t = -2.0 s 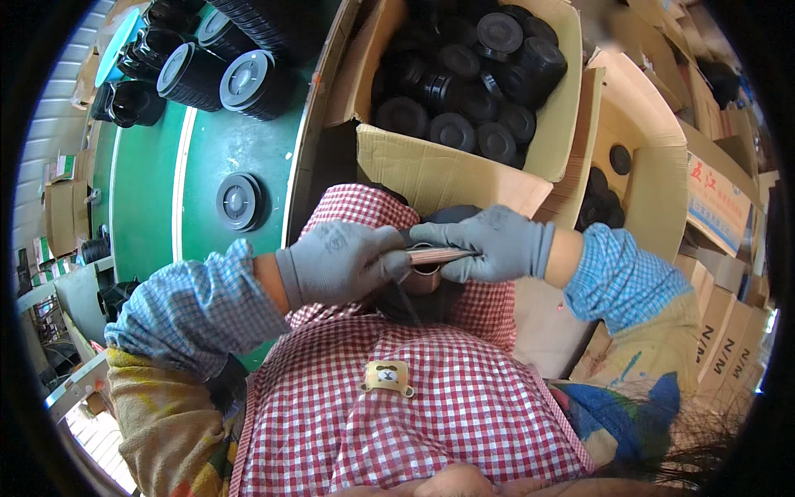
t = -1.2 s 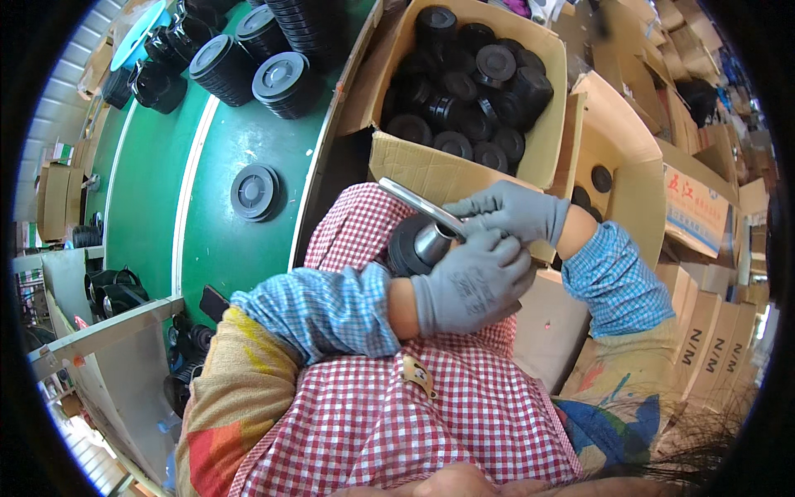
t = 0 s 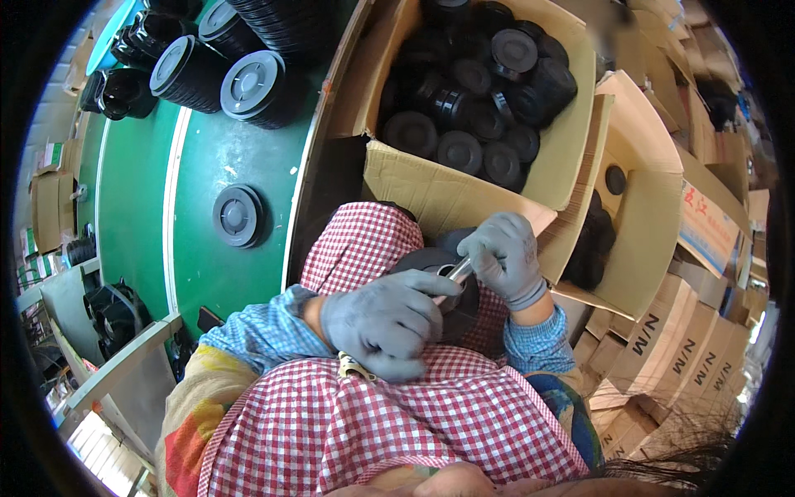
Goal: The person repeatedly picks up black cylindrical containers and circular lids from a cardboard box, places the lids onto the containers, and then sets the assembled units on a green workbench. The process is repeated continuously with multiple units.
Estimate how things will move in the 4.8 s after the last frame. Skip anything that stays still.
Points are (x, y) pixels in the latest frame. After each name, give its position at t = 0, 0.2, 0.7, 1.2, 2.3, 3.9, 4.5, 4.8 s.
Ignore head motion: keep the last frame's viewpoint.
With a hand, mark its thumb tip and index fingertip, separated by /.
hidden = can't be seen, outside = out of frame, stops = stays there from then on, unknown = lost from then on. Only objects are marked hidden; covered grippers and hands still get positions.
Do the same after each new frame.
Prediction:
metal T-handle socket wrench: (452, 281) (451, 278) (533, 170) (545, 205) (259, 156) stops
black thermos jug: (441, 292) (441, 292) (427, 292) (413, 271) (145, 79) stops
black thermos jug: (119, 317) (119, 317) (119, 317) (119, 317) (119, 317) (373, 304) (424, 330) (424, 323)
left hand: (423, 370)/(401, 358) (418, 338)/(397, 330) (386, 353)/(412, 350) (376, 315)/(386, 304) (158, 86)/(157, 90) (312, 276)/(317, 276) (386, 282)/(422, 280) (249, 199)/(249, 174)
right hand: (462, 251)/(474, 251) (452, 252)/(469, 235) (539, 178)/(522, 187) (552, 213)/(541, 216) (423, 188)/(421, 183) (517, 291)/(519, 253) (449, 321)/(457, 277) (440, 332)/(434, 278)

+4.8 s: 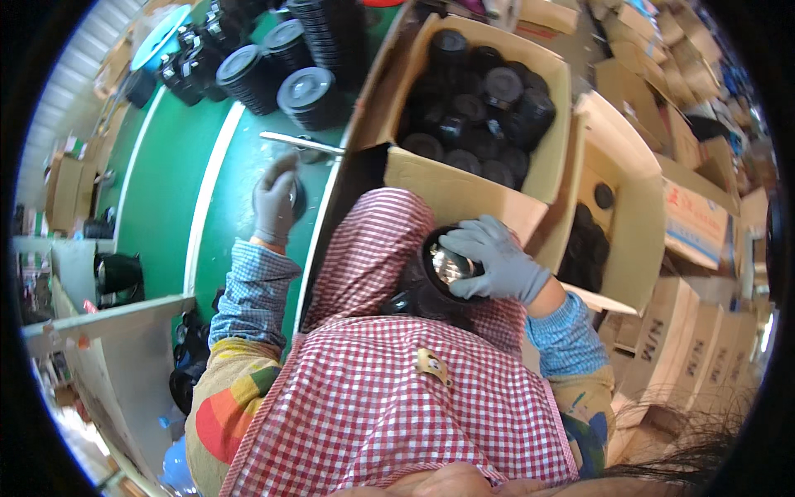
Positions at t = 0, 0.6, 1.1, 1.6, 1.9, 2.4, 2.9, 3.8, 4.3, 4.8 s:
round black plastic lid: (306, 88) (306, 88) (311, 86) (409, 167) (474, 241) (460, 262) (460, 261) (450, 254) (457, 251) (455, 258)
left hand: (293, 177)/(296, 157) (281, 220)/(273, 190) (317, 116)/(307, 82) (363, 183)/(391, 144) (445, 212)/(468, 214) (442, 245)/(455, 251) (441, 258)/(454, 257) (432, 230)/(451, 215) (472, 230)/(477, 218) (461, 232)/(468, 226)
right hand: (456, 289)/(448, 240) (484, 234)/(480, 211) (499, 225)/(493, 208) (509, 192)/(500, 162) (504, 230)/(472, 228) (469, 264)/(470, 267) (475, 263)/(462, 261) (452, 282)/(466, 227) (456, 292)/(446, 227) (449, 308)/(433, 242)

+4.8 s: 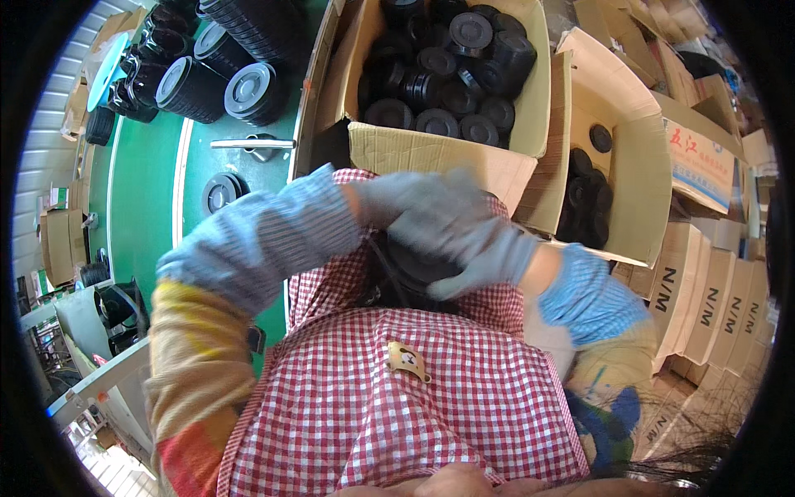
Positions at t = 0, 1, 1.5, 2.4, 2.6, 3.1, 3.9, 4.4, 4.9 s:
metal T-handle socket wrench: (256, 147) (256, 147) (258, 146) (430, 220) (430, 222) (434, 199) (425, 202) (435, 194) (431, 208)
left hand: (434, 209)/(443, 200) (427, 222)/(442, 219) (250, 147)/(253, 128) (394, 218)/(408, 195) (402, 217)/(412, 200) (445, 181)/(443, 183) (483, 302)/(489, 284) (380, 209)/(391, 223) (379, 229)/(393, 178)
right hand: (426, 301)/(399, 230) (448, 277)/(425, 213) (470, 194)/(471, 149) (465, 238)/(451, 203) (466, 250)/(449, 210) (410, 279)/(378, 215) (411, 177)/(403, 186) (453, 225)/(472, 202) (465, 215)/(475, 191)

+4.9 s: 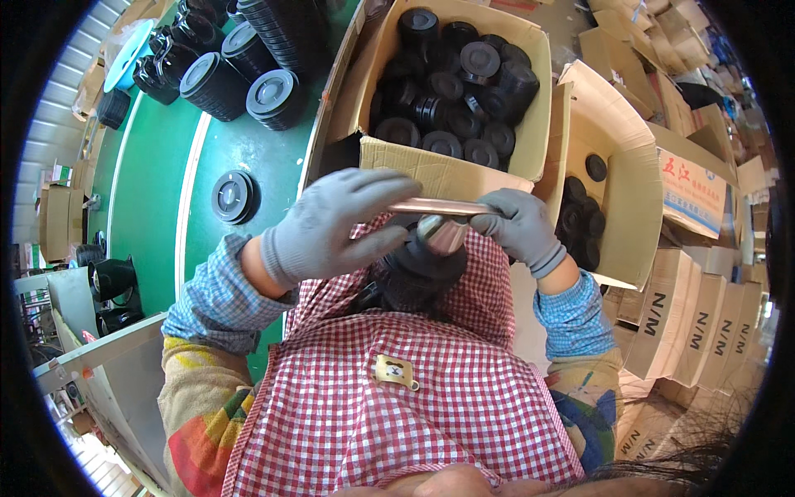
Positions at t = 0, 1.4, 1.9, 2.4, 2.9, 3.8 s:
metal T-handle socket wrench: (441, 215) (273, 148) (263, 158) stops
black thermos jug: (419, 273) (418, 259) (411, 257) (411, 257) (410, 267) (406, 281)
round black plastic lid: (427, 248) (430, 236) (415, 221) (415, 221) (416, 228) (414, 253)
left hand: (392, 232)/(407, 186) (250, 166)/(247, 157) (355, 172)/(375, 161) (367, 194)/(380, 181) (414, 186)/(432, 184) (411, 225)/(431, 215)
right hand: (469, 227)/(477, 207) (451, 229)/(433, 206) (452, 201)/(433, 181) (483, 196)/(467, 162) (447, 288)/(435, 224) (421, 286)/(418, 241)

